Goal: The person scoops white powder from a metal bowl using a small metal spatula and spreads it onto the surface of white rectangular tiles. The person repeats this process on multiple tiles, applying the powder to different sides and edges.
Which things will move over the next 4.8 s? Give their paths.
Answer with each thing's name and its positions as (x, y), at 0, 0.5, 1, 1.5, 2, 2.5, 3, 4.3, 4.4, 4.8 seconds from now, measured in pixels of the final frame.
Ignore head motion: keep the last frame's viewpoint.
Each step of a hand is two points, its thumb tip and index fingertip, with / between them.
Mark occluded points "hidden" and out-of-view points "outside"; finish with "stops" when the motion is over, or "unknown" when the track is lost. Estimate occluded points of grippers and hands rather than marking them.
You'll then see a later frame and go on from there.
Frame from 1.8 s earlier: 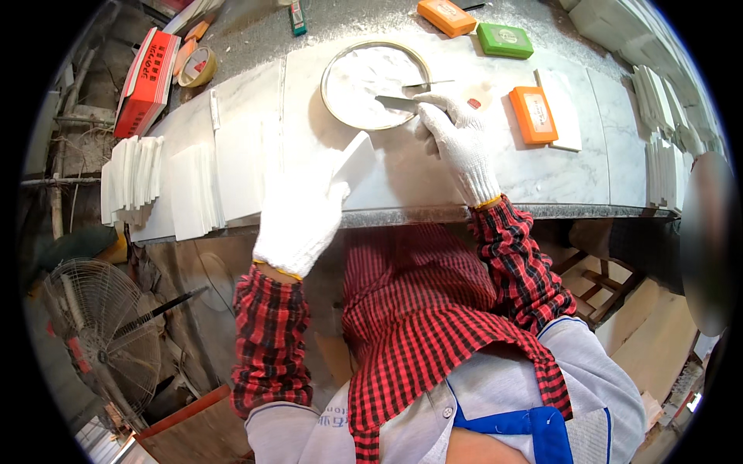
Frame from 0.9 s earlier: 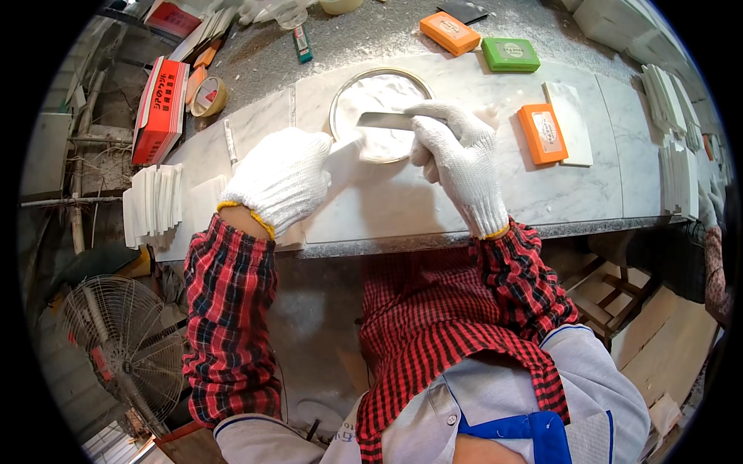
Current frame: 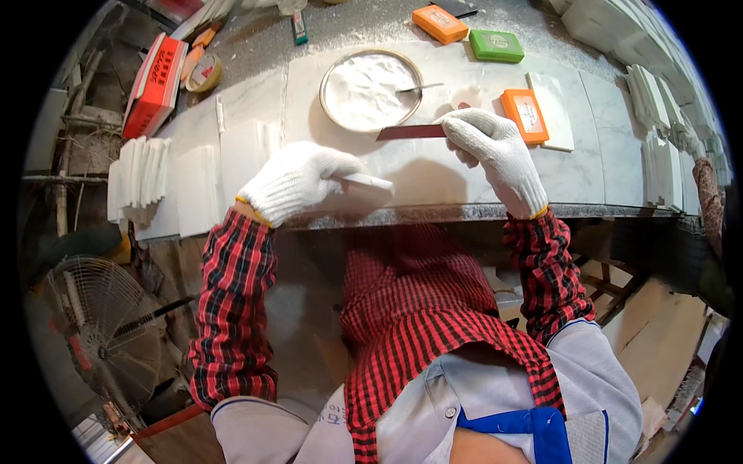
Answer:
white rectangular tile: (362, 189) (372, 191) (361, 193) (362, 197) (361, 194) (380, 184) (379, 189) (394, 201) (395, 198) (403, 206)
flat metal spatula blade: (413, 132) (362, 178) (374, 176) (399, 174) (471, 188) (405, 159) (392, 159) (414, 162) (413, 163) (415, 175)
left hand: (339, 187)/(355, 169) (339, 176)/(351, 165) (336, 182)/(356, 169) (333, 183)/(352, 167) (342, 182)/(352, 165) (375, 195)/(374, 175) (377, 197)/(380, 171) (392, 196)/(374, 154) (396, 199)/(381, 162) (405, 207)/(396, 182)
right hand: (445, 124)/(438, 129) (383, 160)/(370, 159) (401, 175)/(386, 168) (422, 158)/(409, 154) (492, 180)/(480, 171) (428, 174)/(411, 160) (417, 182)/(396, 172) (443, 175)/(426, 166) (440, 176)/(423, 166) (445, 183)/(425, 175)

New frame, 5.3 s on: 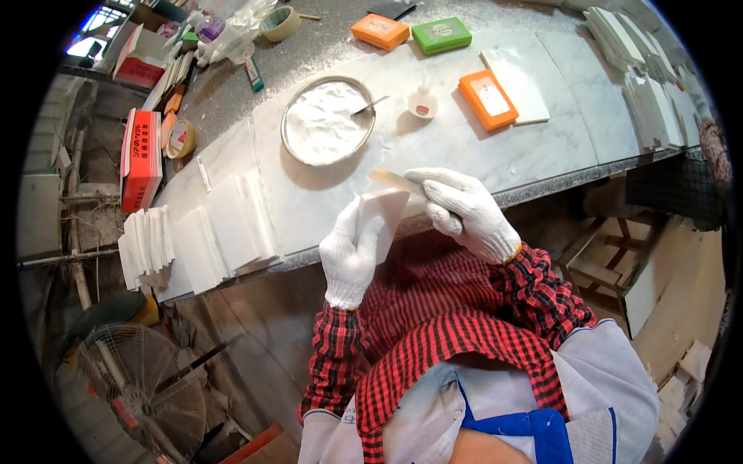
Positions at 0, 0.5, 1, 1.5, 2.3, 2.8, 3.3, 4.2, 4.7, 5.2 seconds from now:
white rectangular tile: (384, 218) (378, 226) (377, 223) (367, 216) stops
flat metal spatula blade: (397, 181) (384, 197) (413, 173) (403, 163) (346, 148) (347, 153) (348, 165) (355, 141) (347, 168) (352, 159)
left hand: (374, 220)/(361, 196) (371, 215)/(356, 185) (366, 206)/(344, 176) (354, 204)/(326, 172) (353, 201)/(335, 176) stops
right hand: (428, 184)/(406, 179) (420, 201)/(394, 189) (439, 178)/(430, 176) (407, 174)/(429, 160) (373, 134)/(365, 129) (379, 140)/(371, 138) (378, 151)/(371, 144) (379, 127)/(371, 125) (376, 153)/(368, 146) (380, 144)/(373, 138)

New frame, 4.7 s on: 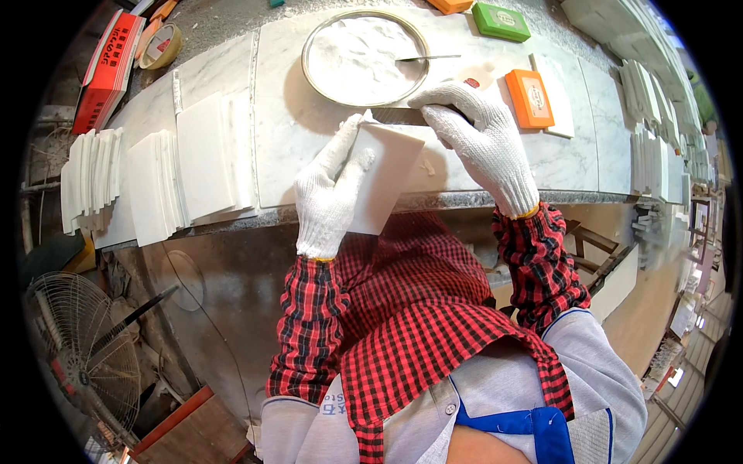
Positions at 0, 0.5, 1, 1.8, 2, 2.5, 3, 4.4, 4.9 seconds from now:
flat metal spatula blade: (398, 116) (406, 107) (423, 78) (411, 87) stops
small translucent glue bottle: (475, 78) (475, 78) (475, 78) (475, 78) (475, 79) (428, 150) (429, 150) (431, 146) (436, 138)
right hand: (430, 110)/(416, 100) (435, 103)/(424, 93) (453, 76)/(443, 67) (478, 88)/(493, 73) (468, 83)/(471, 74) (442, 153)/(434, 139) (434, 132)/(422, 124) (430, 127)/(420, 119) (448, 125)/(434, 122)

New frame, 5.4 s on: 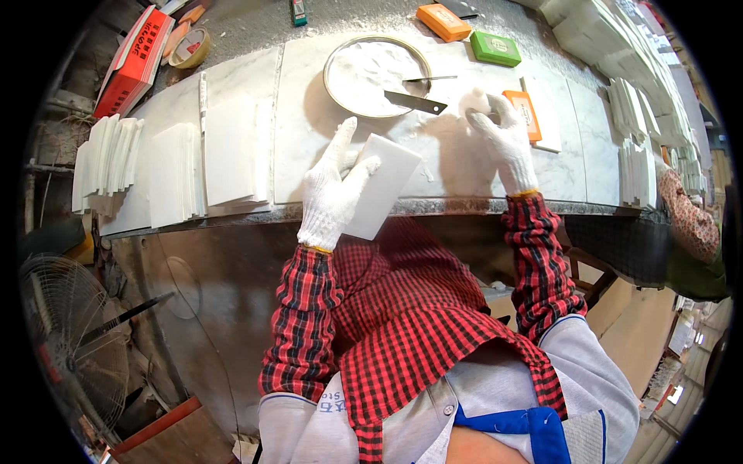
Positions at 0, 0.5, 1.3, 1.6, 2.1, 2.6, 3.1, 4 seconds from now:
white rectangular tile: (380, 186) (381, 186) (384, 165) (387, 164) (385, 163) (384, 165) (336, 134) (377, 196)
flat metal spatula blade: (414, 102) (414, 102) (423, 94) (422, 93) (425, 99) (416, 96) (442, 86) (505, 185)
left hand: (374, 163)/(349, 122) (375, 164)/(343, 116) (379, 137)/(340, 90) (381, 135)/(343, 91) (380, 135)/(345, 90) (378, 136)/(345, 91) (356, 83)/(358, 75) (383, 159)/(393, 129)
right hand: (471, 113)/(476, 98) (466, 138)/(484, 119) (458, 94)/(446, 89) (455, 97)/(443, 88) (451, 98)/(444, 89) (455, 96)/(443, 89) (470, 98)/(465, 82) (524, 169)/(518, 162)

